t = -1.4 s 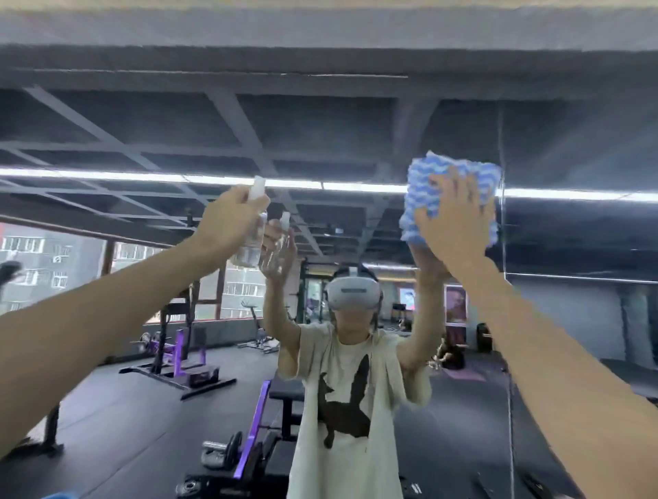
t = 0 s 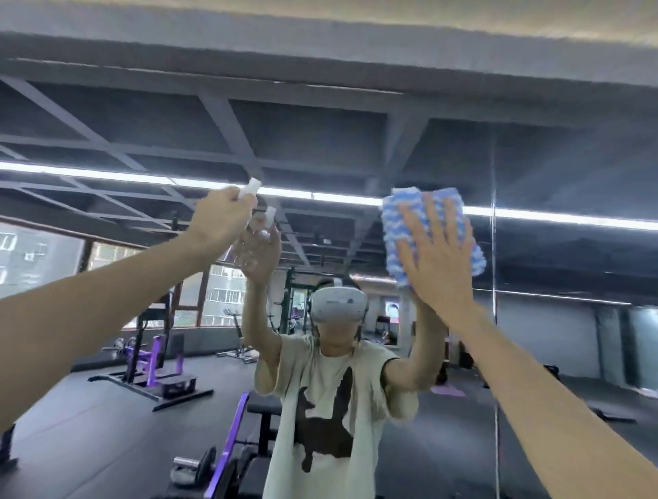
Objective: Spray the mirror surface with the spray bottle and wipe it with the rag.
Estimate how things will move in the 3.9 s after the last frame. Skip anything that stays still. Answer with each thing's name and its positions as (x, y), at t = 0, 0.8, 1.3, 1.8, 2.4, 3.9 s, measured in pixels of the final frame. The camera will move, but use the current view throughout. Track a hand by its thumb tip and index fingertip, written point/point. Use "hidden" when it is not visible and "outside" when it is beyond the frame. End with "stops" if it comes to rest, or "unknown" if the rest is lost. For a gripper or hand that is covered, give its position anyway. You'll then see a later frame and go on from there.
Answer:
small clear spray bottle: (236, 218) (249, 497) outside outside outside (141, 461)
blue and white zigzag rag: (430, 237) (377, 431) outside outside outside (334, 333)
left hand: (251, 190)/(253, 210) outside/(275, 446) outside outside outside (154, 468)/(160, 432)
right hand: (400, 237)/(401, 205) (347, 437)/(352, 394) outside outside outside (307, 333)/(324, 300)

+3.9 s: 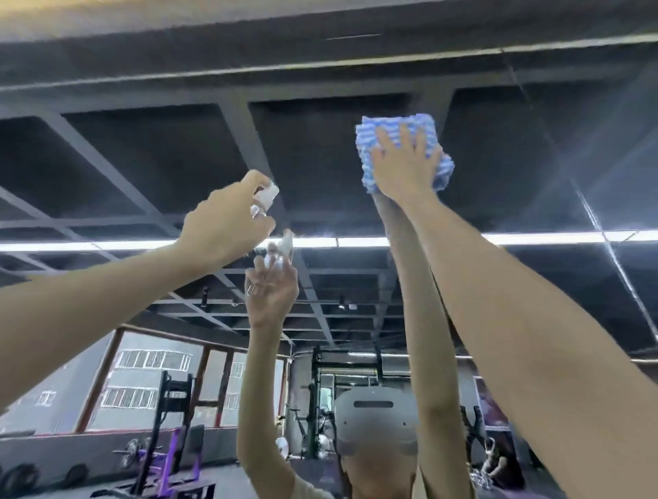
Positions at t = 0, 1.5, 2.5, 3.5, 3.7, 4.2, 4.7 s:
small clear spray bottle: (253, 212) (345, 474) outside outside outside outside outside
blue and white zigzag rag: (402, 154) (536, 414) outside outside outside outside outside
left hand: (265, 217)/(271, 185) (365, 474)/(385, 390) outside/(273, 442) outside outside outside outside
right hand: (381, 141)/(389, 131) (494, 418)/(506, 374) outside outside outside/(516, 427) outside outside

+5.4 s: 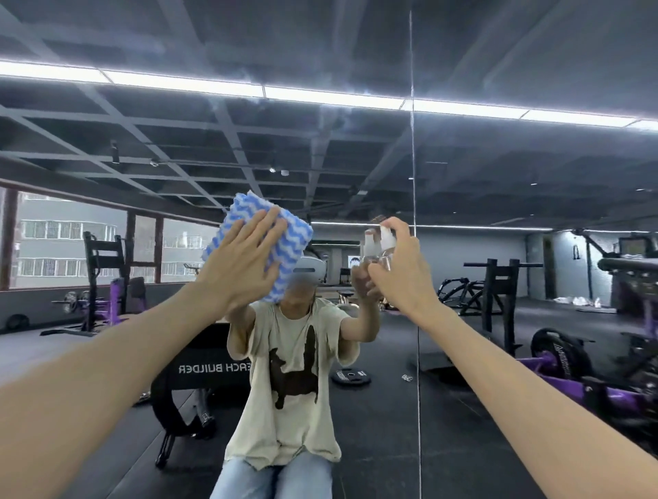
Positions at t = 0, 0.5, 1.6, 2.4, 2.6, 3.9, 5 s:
small clear spray bottle: (389, 259) (384, 258) (405, 262) (450, 255) (454, 253) (465, 324) (441, 376)
blue and white zigzag rag: (260, 245) (258, 247) (298, 243) (358, 178) (383, 300) (374, 347) (330, 353)
left hand: (279, 258)/(281, 216) (279, 257)/(284, 211) (326, 259)/(331, 232) (389, 179)/(387, 146) (393, 322)/(414, 301) (381, 362)/(402, 337) (350, 368)/(371, 335)
right hand: (373, 264)/(380, 221) (365, 259)/(379, 212) (396, 266)/(394, 220) (440, 259)/(443, 214) (445, 257)/(448, 213) (452, 327)/(461, 283) (430, 379)/(439, 333)

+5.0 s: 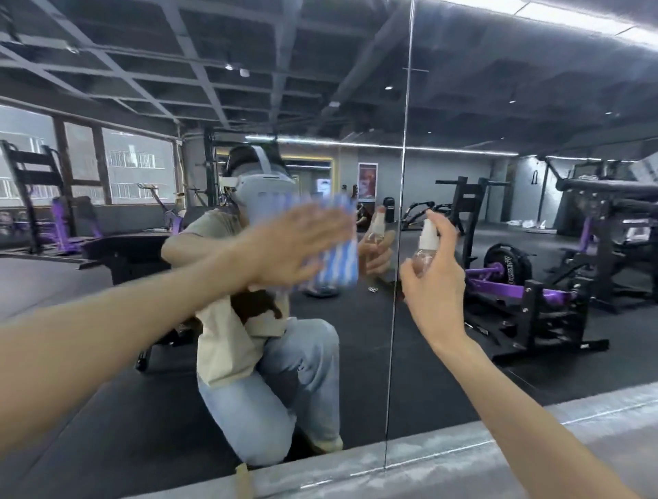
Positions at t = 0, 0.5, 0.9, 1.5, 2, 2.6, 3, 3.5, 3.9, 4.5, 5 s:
small clear spray bottle: (425, 257) (442, 304) (433, 328) (401, 321) (440, 363) (430, 376) (387, 335) (320, 315) (255, 272) (200, 333) (216, 344)
blue and white zigzag rag: (306, 239) (358, 337) (349, 352) (269, 209) (341, 369) (343, 372) (331, 351) (353, 344) (344, 209) (316, 416) (304, 411)
left hand: (328, 254)/(352, 219) (365, 356)/(387, 332) (365, 367)/(381, 336) (298, 218)/(301, 170) (348, 386)/(372, 358) (357, 388)/(380, 361) (369, 343)/(370, 316) (331, 311)/(329, 297) (262, 269)/(271, 271) (201, 312)/(209, 274) (215, 323)/(236, 288)
right hand: (412, 261)/(427, 212) (427, 301)/(444, 265) (419, 328)/(434, 286) (390, 326)/(395, 286) (426, 360)/(444, 323) (411, 381)/(434, 340) (364, 341)/(392, 318) (332, 345)/(339, 305) (302, 217)/(296, 178) (315, 439)/(279, 432) (299, 438)/(266, 427)

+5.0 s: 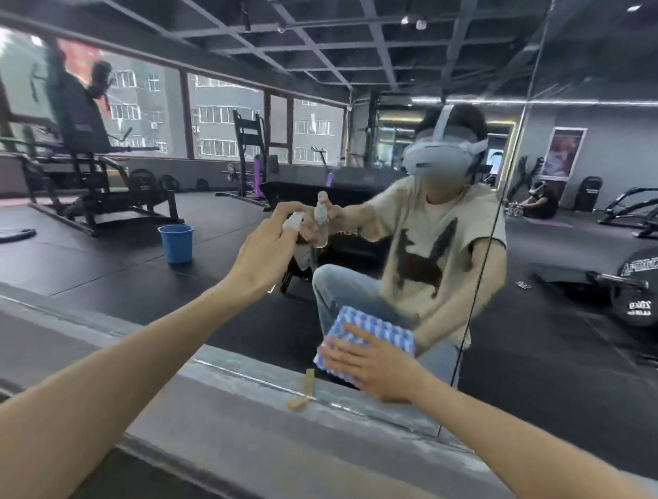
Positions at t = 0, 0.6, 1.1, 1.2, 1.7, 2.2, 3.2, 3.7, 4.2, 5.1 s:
small clear spray bottle: (285, 247) (253, 198) outside outside outside outside outside outside (239, 16) outside
blue and white zigzag rag: (366, 347) (343, 280) outside (389, 5) outside outside outside outside outside outside
left hand: (286, 229)/(309, 206) (268, 193)/(270, 154) outside outside outside outside outside outside (246, 25)/outside outside
right hand: (357, 367)/(329, 344) (339, 299)/(316, 278) (340, 9)/outside (371, 40)/(346, 16) outside outside outside outside outside (239, 4)/outside

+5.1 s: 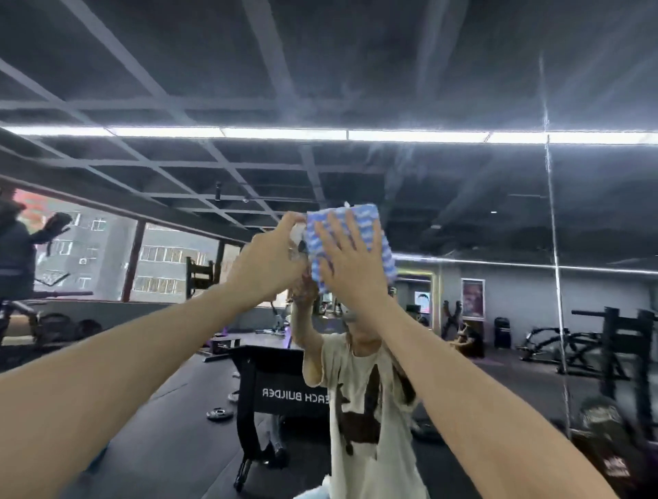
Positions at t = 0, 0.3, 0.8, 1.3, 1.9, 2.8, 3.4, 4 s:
small clear spray bottle: (291, 255) (294, 223) (281, 174) (262, 174) (238, 181) (267, 197) (334, 190) (327, 204)
blue and white zigzag rag: (350, 247) (437, 206) (380, 155) (379, 99) (339, 120) (411, 135) (398, 138) (505, 194)
left hand: (310, 255)/(308, 220) (299, 224)/(310, 189) (298, 174)/(294, 139) (275, 174)/(272, 137) (252, 184)/(248, 151) (283, 195)/(283, 162) (350, 186)/(354, 155) (341, 201)/(343, 169)
right hand: (321, 256)/(323, 228) (413, 197)/(430, 168) (357, 155)/(359, 130) (358, 99)/(363, 80) (315, 121)/(327, 108) (391, 126)/(410, 104) (379, 144)/(379, 119) (491, 180)/(520, 161)

